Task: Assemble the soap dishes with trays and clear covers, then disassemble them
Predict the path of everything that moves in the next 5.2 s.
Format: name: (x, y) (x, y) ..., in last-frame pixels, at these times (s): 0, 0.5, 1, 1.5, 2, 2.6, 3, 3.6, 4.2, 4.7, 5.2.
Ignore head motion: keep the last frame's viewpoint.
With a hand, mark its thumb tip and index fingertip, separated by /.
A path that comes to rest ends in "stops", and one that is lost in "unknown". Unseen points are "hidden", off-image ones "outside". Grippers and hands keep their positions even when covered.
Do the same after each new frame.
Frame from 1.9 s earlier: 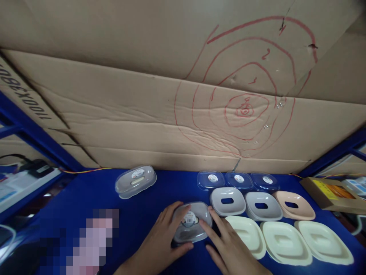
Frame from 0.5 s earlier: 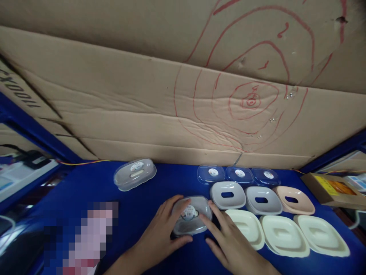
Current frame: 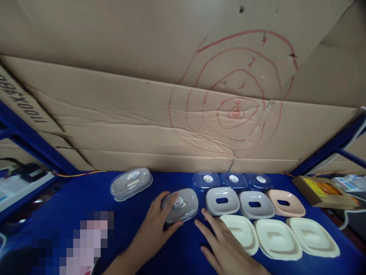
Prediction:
gray soap dish with clear cover: (180, 205) (183, 189) (179, 180) stops
cream soap dish base: (238, 233) (238, 233) (238, 233) (238, 233) (239, 235) (221, 235) (210, 247) (205, 253) (205, 254) (206, 251) (199, 254)
gray slotted soap tray: (222, 201) (222, 201) (222, 201) (222, 201) (222, 201) (222, 201) (222, 201) (223, 204) (228, 212) (228, 215) (217, 239)
left hand: (175, 217)/(178, 195) (177, 197)/(182, 178) (179, 187)/(177, 170) (181, 199)/(185, 183) (190, 243)/(207, 230) (188, 256)/(209, 235) (196, 274)/(196, 246) outside/(204, 241) outside/(206, 240) outside/(205, 239) outside/(211, 235)
right hand: (208, 247)/(194, 222) (206, 250)/(195, 229) (206, 246)/(197, 224) (205, 246)/(198, 227) (207, 247)/(201, 244) (204, 255)/(199, 258) (214, 223)/(208, 211) (217, 219)/(209, 208) (216, 221)/(213, 205) (215, 224)/(214, 201) (218, 260)/(212, 240)

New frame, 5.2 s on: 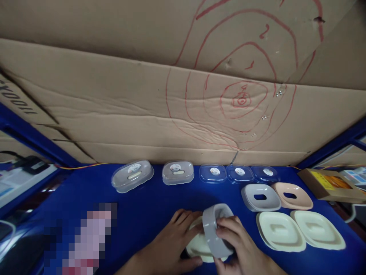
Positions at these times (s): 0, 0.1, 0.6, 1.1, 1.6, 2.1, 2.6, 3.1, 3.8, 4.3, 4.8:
cream soap dish base: (200, 244) (203, 239) (209, 237) (202, 244) (202, 241) (200, 237) (198, 233) (205, 229) (204, 224) (204, 216) (201, 200)
gray slotted soap tray: (218, 231) (221, 229) (230, 204) (214, 227) (211, 221) (204, 215) (214, 221) (205, 223) (204, 221) (204, 213) (201, 198)
left hand: (204, 267)/(212, 226) (204, 268)/(211, 226) (199, 261)/(208, 224) (201, 259)/(208, 226) (203, 249)/(206, 215) (189, 234)/(196, 201) (194, 249)/(202, 206) (196, 246)/(202, 211) (197, 243)/(203, 211) (191, 227)/(200, 207) (191, 210)/(196, 193)
right hand: (219, 250)/(213, 232) (222, 247)/(220, 228) (244, 207)/(244, 194) (220, 253)/(210, 251) (213, 247)/(201, 243) (211, 243)/(197, 242) (206, 243)/(196, 231) (207, 245)/(199, 219) (209, 247)/(201, 212) (209, 231)/(203, 205) (212, 220)/(209, 196)

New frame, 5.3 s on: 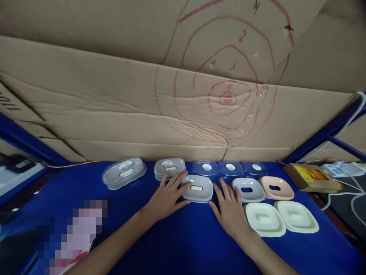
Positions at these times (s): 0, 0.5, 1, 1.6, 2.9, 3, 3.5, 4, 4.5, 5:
cream soap dish base: (197, 189) (198, 190) (198, 190) (194, 190) (193, 191) (193, 191) (193, 191) (180, 198) (138, 198) (139, 199)
gray slotted soap tray: (197, 188) (198, 188) (198, 188) (194, 188) (193, 189) (193, 189) (193, 189) (180, 196) (138, 196) (139, 197)
gray slotted soap tray: (248, 189) (248, 189) (248, 189) (248, 189) (248, 189) (248, 189) (248, 189) (248, 189) (248, 189) (233, 193)
left hand: (188, 199)/(191, 184) (189, 204)/(193, 180) (184, 198)/(188, 180) (181, 193)/(183, 177) (156, 175)/(146, 164) (156, 176)/(147, 164) (162, 178)/(152, 165) (190, 219)/(194, 200) (156, 202)/(151, 194) (148, 206)/(141, 187)
right hand: (211, 199)/(213, 185) (211, 202)/(207, 186) (211, 202)/(207, 187) (209, 204)/(204, 189) (207, 208)/(202, 192) (207, 208)/(202, 192) (207, 208)/(202, 193) (206, 210)/(197, 194) (216, 195)/(216, 180) (207, 208)/(203, 192)

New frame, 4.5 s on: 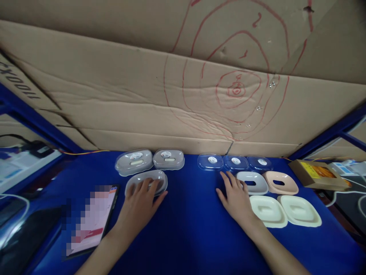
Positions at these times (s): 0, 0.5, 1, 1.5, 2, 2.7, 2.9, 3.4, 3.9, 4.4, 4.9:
gray slotted soap tray: (252, 183) (237, 185) (235, 185) (215, 189) (198, 197) (194, 197) (194, 196) (194, 196) (194, 200) stops
left hand: (163, 190)/(158, 182) (156, 192)/(149, 174) (146, 206)/(141, 184) (195, 227)/(200, 206) (194, 216)/(194, 209) (189, 212)/(191, 198) (190, 211)/(191, 199) (191, 213)/(188, 202) (190, 218)/(187, 204) (191, 218)/(187, 204) (193, 223)/(194, 197)
right hand: (220, 187)/(220, 173) (210, 197)/(207, 183) (208, 199)/(205, 185) (203, 216)/(195, 204) (216, 191)/(209, 188) (211, 192)/(207, 185) (211, 191)/(207, 186) (211, 192)/(206, 186) (211, 192)/(206, 187) (210, 192)/(205, 188) (200, 219)/(193, 198)

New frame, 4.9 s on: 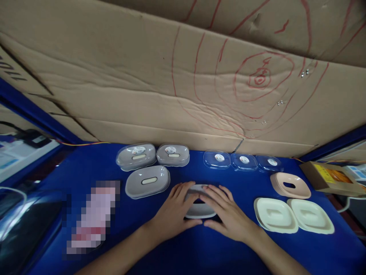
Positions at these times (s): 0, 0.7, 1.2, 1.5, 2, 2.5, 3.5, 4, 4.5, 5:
cream soap dish base: (149, 182) (149, 182) (149, 182) (149, 182) (150, 182) (193, 204) (197, 205) (198, 208) stops
gray slotted soap tray: (148, 181) (148, 181) (148, 181) (148, 181) (150, 180) (193, 202) (197, 202) (198, 206) stops
gray slotted soap tray: (200, 201) (233, 187) (244, 183) (250, 181) stops
clear cover with round sticker: (217, 160) (219, 158) (206, 175) (194, 181) (150, 177) (193, 199) (197, 200) (199, 205) stops
left hand: (198, 222)/(201, 196) (218, 179)/(217, 164) (206, 188)/(207, 164) (190, 193)/(193, 167) (147, 183)/(147, 164) (189, 215)/(193, 186) (194, 223)/(199, 189) (192, 229)/(200, 193) (193, 229)/(202, 193) (193, 226)/(201, 193)
right hand: (207, 219)/(200, 197) (221, 193)/(222, 186) (228, 190)/(223, 178) (234, 188)/(229, 178) (225, 188)/(223, 179) (204, 224)/(199, 199) (206, 219)/(201, 196) (206, 230)/(204, 192) (206, 231)/(203, 193) (206, 224)/(203, 191)

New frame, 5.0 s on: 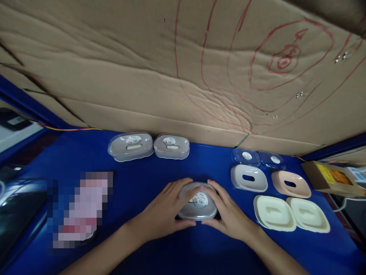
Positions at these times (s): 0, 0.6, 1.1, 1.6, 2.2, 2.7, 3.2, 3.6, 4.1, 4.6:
cream soap dish base: (197, 204) (197, 204) (197, 203) (197, 203) (191, 197) (170, 176) (154, 177) (136, 172) stops
gray slotted soap tray: (197, 202) (197, 202) (197, 201) (197, 201) (191, 196) (170, 175) (154, 175) (136, 170) stops
clear cover with round sticker: (198, 200) (198, 200) (198, 200) (198, 199) (192, 194) (171, 172) (155, 173) (136, 168) stops
left hand: (191, 222)/(200, 189) (192, 223)/(201, 189) (192, 221)/(201, 189) (192, 222)/(202, 189) (183, 210)/(194, 183) (168, 184)/(175, 165) (170, 179)/(161, 172) (157, 168)/(153, 159) (170, 177)/(173, 169) (181, 190)/(185, 185)

